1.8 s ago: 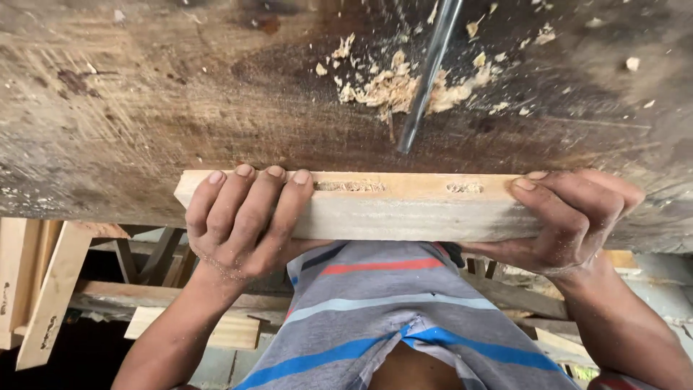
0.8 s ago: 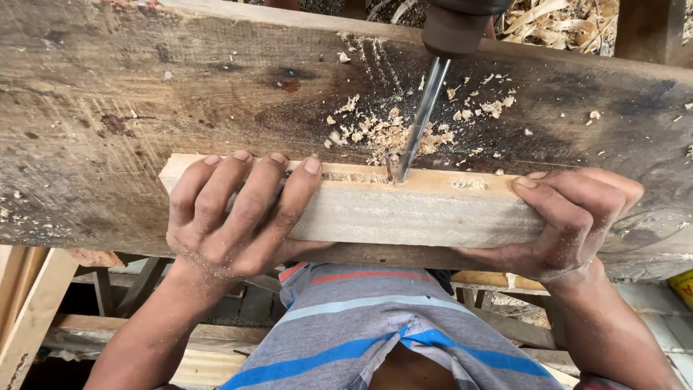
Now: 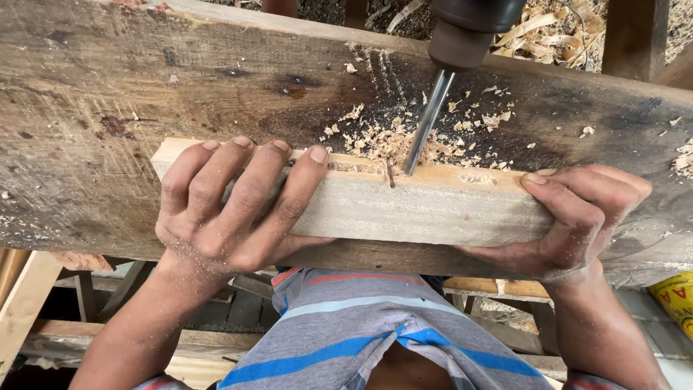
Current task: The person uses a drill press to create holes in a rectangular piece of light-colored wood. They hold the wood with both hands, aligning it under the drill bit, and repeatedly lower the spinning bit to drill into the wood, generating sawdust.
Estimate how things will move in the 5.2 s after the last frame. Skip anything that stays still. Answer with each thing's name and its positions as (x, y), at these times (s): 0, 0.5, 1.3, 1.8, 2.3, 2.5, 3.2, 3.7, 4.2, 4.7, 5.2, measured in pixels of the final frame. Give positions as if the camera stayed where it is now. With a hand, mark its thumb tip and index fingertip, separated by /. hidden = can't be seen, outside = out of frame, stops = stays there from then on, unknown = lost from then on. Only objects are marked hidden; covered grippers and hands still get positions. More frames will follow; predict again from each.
light-colored rectangular wood piece: (384, 199) (391, 235) (412, 229) (410, 215) (404, 204) (406, 200) (405, 196) (403, 196) (417, 200) (414, 216) (371, 247)
left hand: (338, 248)/(317, 150) (313, 299)/(297, 187) (352, 281)/(318, 181) (354, 250)/(325, 185) (353, 234)/(325, 168) (356, 230)/(329, 160) (358, 232)/(325, 159) (359, 229)/(331, 162) (371, 229)/(343, 154) (367, 248)/(336, 185) (431, 270)/(438, 234)
right hand: (461, 251)/(537, 186) (463, 270)/(538, 196) (472, 265)/(540, 192) (463, 261)/(522, 190) (460, 260)/(524, 192) (468, 258)/(528, 188) (469, 262)/(528, 184) (465, 254)/(531, 184) (470, 247)/(540, 185) (465, 251)/(527, 194) (436, 284)/(476, 226)

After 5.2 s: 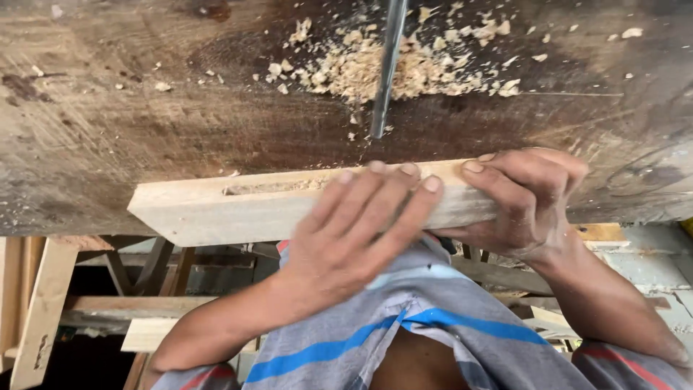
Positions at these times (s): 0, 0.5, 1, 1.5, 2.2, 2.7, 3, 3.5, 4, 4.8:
light-colored rectangular wood piece: (352, 202) (354, 178) (341, 160) (336, 157) (347, 156) (378, 148) (384, 139) (381, 137) (383, 137) (397, 134)
left hand: (421, 222)/(426, 180) (268, 156)/(259, 151) (276, 207)/(249, 125) (278, 205)/(243, 113) (279, 212)/(243, 106) (312, 195)/(280, 121) (318, 183)/(281, 94) (316, 186)/(281, 99) (324, 183)/(275, 105) (321, 175)/(254, 119)
right hand: (431, 237)/(476, 166) (428, 227)/(493, 146) (434, 209)/(505, 124) (436, 202)/(517, 120) (443, 202)/(532, 108) (458, 209)/(536, 117) (466, 198)/(544, 107) (462, 199)/(553, 100) (473, 196)/(547, 100) (479, 191)/(564, 98)

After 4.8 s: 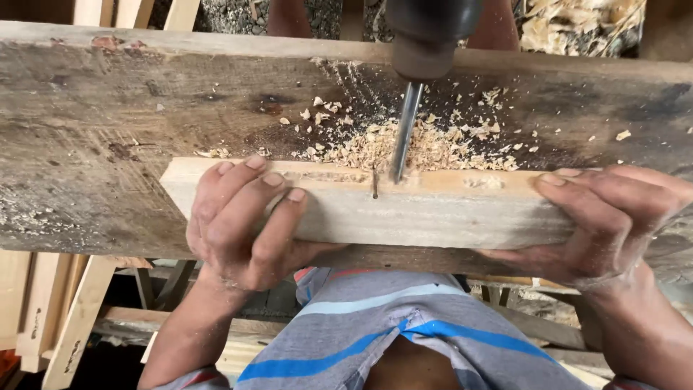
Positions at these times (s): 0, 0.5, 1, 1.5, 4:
light-colored rectangular wood piece: (407, 208) (445, 205) (471, 212) (416, 203) (423, 227)
left hand: (344, 240)/(295, 198) (355, 229)/(345, 204) (385, 239)/(369, 206) (355, 252)/(312, 202) (357, 263)/(305, 222)
right hand: (479, 255)/(552, 184) (524, 247)/(602, 179) (520, 247)/(620, 185) (490, 261)/(563, 182) (470, 270)/(479, 224)

